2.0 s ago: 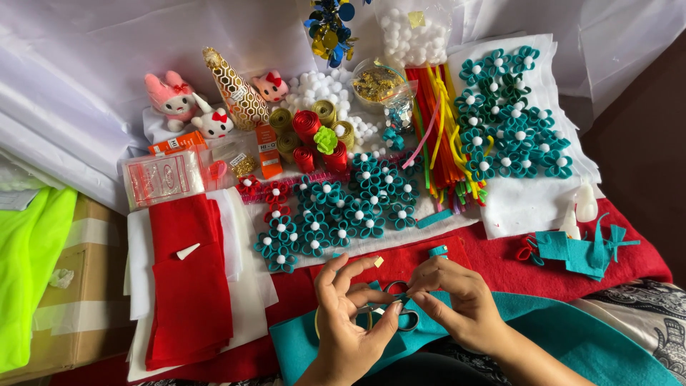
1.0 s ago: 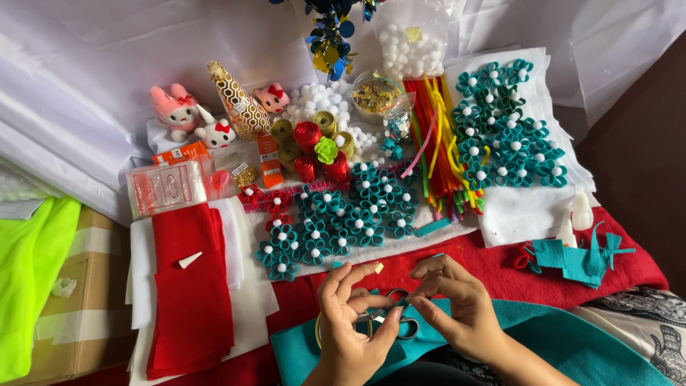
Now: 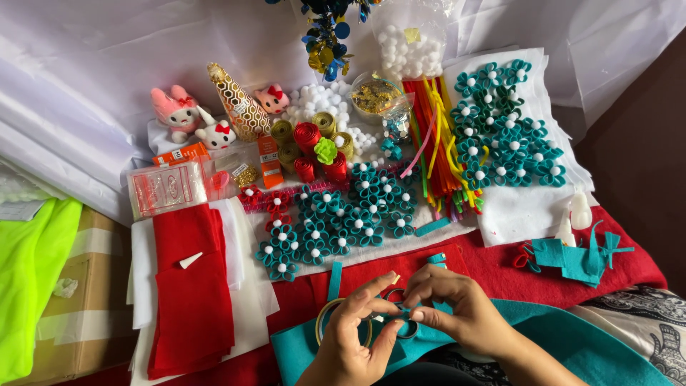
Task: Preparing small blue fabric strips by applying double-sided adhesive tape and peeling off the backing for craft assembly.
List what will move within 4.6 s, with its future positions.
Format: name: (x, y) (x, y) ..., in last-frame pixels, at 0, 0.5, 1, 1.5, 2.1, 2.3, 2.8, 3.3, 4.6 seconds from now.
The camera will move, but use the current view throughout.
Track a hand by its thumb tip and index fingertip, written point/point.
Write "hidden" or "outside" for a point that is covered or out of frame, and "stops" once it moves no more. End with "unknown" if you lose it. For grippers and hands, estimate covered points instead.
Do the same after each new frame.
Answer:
teal felt strip: (406, 314) (394, 308) (401, 310) (402, 313) (402, 311) (404, 303) (403, 299) (403, 300) (404, 310)
small piece of double-sided tape: (397, 279) (375, 264) (382, 270) (381, 267) (381, 264) (372, 261) (365, 255) (364, 256) (375, 261)
left hand: (400, 322)/(372, 290) (392, 312)/(351, 278) (396, 315)/(361, 285) (395, 313)/(369, 289) (397, 314)/(373, 287) (397, 306)/(354, 275) (392, 303)/(349, 264) (395, 304)/(348, 266) (403, 313)/(353, 258)
right hand: (412, 314)/(405, 310) (420, 315)/(420, 311) (411, 312)/(407, 306) (407, 320)/(405, 309) (406, 311)/(401, 307) (412, 303)/(414, 302) (412, 303)/(408, 287) (410, 302)/(411, 300) (406, 315)/(411, 316)

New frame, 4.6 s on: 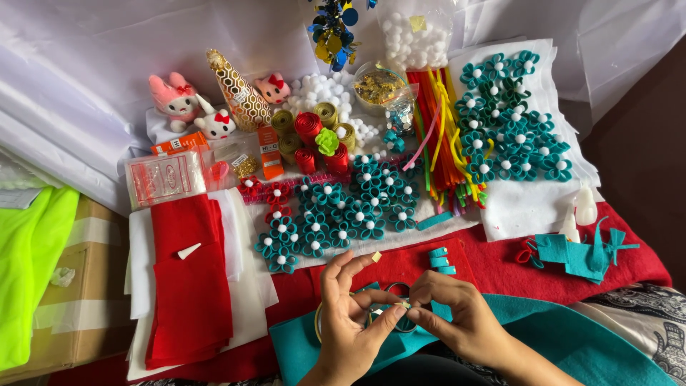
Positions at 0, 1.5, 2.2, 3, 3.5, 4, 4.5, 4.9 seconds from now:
right hand: (407, 311)/(412, 312) (417, 298)/(418, 307) (409, 312)/(411, 313) (413, 300)/(408, 298) (411, 302)/(412, 302) (413, 303)/(410, 300) (412, 304)/(411, 301) (415, 302)/(415, 297)

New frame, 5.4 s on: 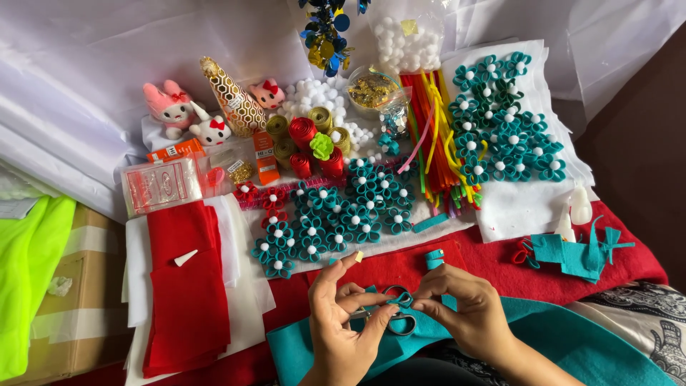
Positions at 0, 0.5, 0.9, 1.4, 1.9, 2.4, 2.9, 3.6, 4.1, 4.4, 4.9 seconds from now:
left hand: (394, 305)/(342, 262) (395, 308)/(343, 264) (395, 310)/(346, 267) (390, 308)/(341, 265) (402, 321)/(347, 266) (397, 315)/(347, 263) (401, 313)/(351, 263) (404, 315)/(351, 265) (399, 312)/(345, 264) stops
right hand: (413, 304)/(417, 306) (418, 313)/(411, 304) (411, 322)/(410, 314) (417, 316)/(405, 307) (411, 312)/(408, 306) (413, 316)/(407, 312) (407, 319)/(412, 315) (411, 314)/(412, 308) (412, 311)/(414, 288) (412, 308)/(414, 293) (408, 315)/(412, 295)

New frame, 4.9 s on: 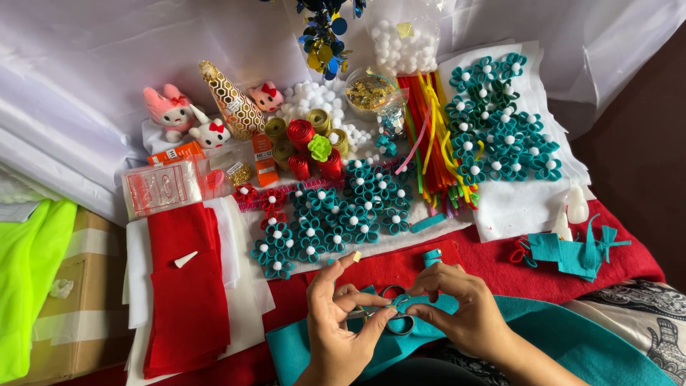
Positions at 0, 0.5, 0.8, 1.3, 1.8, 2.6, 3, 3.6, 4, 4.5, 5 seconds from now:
teal felt strip: (401, 302) (402, 303) (402, 302) (398, 301) (394, 298) (394, 295) (409, 259) (405, 265) stops
small piece of double-sided tape: (356, 256) (359, 255) (360, 256) (355, 256) (356, 256) (360, 252) (367, 263) (395, 280) (404, 279) (414, 265) (410, 254)
left hand: (393, 309)/(340, 262) (394, 308)/(342, 262) (395, 310)/(344, 264) (390, 308)/(341, 263) (383, 304)/(342, 266) (396, 304)/(355, 258) (379, 297)/(359, 262) (364, 298)/(373, 258) (380, 309)/(385, 259) (365, 289)/(347, 251) (392, 314)/(365, 256)
right hand: (406, 315)/(410, 295) (413, 304)/(410, 302) (413, 301)/(411, 300) (411, 298)/(404, 287) (408, 305)/(410, 303) (405, 299)/(404, 294) (417, 267)/(411, 264) (409, 273)/(406, 271) (406, 281)/(407, 280) (420, 282)/(420, 270) (397, 308)/(407, 261)

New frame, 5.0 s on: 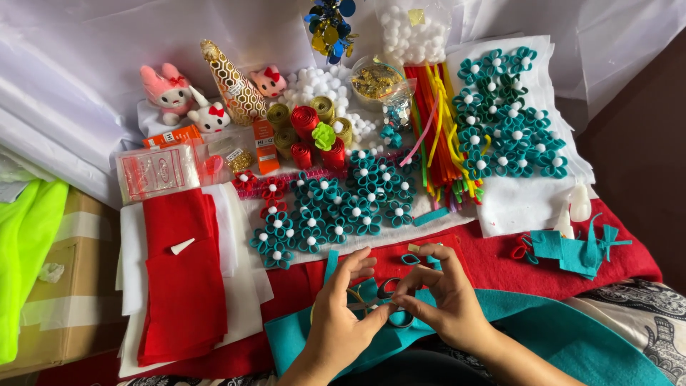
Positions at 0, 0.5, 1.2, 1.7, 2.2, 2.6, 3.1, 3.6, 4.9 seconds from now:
teal felt strip: (330, 266) (330, 266) (330, 266) (331, 269) (337, 258) (341, 256) (321, 267) stops
teal felt strip: (430, 217) (430, 217) (430, 217) (430, 217) (430, 217) (430, 217) (423, 220) (403, 267) (378, 282)
small piece of double-sided tape: (414, 248) (405, 254) (454, 215) (473, 224) (385, 269) (383, 269) (406, 191) (415, 194) (394, 238)
left hand: (393, 307)/(368, 248) (336, 269)/(338, 266) (346, 283)/(339, 278) (346, 277)/(341, 265) (348, 276)/(340, 244) (350, 272)/(342, 246) (320, 270)/(313, 255) (378, 277)/(386, 255) (378, 286)/(369, 286)
right hand: (399, 301)/(411, 255) (396, 293)/(407, 258) (453, 252)/(450, 222) (475, 262)/(476, 228) (407, 315)/(389, 269) (400, 316)/(386, 270) (432, 222)/(409, 190) (409, 261)/(417, 204) (387, 292)/(399, 242)

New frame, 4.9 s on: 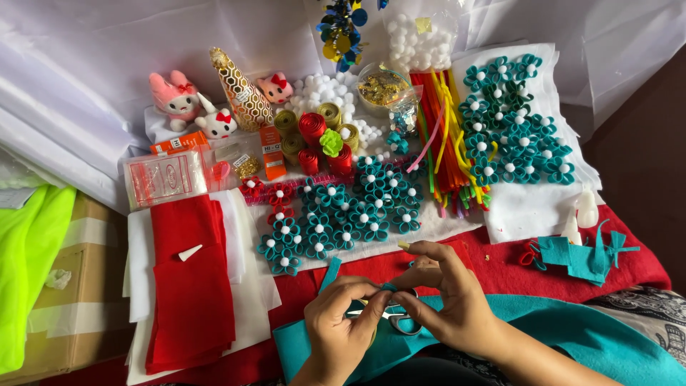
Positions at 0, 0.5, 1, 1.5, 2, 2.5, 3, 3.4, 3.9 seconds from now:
teal felt strip: (388, 288) (387, 287) (390, 294) (394, 289) (396, 288) (410, 288) (411, 291) (416, 292) (409, 286)
small piece of double-sided tape: (403, 244) (407, 244) (398, 254) (426, 236) (472, 228) (430, 284) (423, 288) stops
left hand: (388, 293)/(378, 292) (386, 294)/(381, 286) (392, 301)/(387, 296) (394, 305)/(380, 273) (401, 289)/(401, 284) (417, 292)/(415, 289) (418, 295)/(416, 295) (422, 299)/(420, 296) (417, 291)/(409, 278)
right hand: (397, 298)/(407, 248) (396, 292)/(410, 249) (399, 300)/(402, 260) (414, 283)/(426, 242) (484, 239)/(473, 238) (438, 291)/(438, 293) (431, 294)/(429, 294) (428, 292)/(429, 293) (444, 288)/(446, 289)

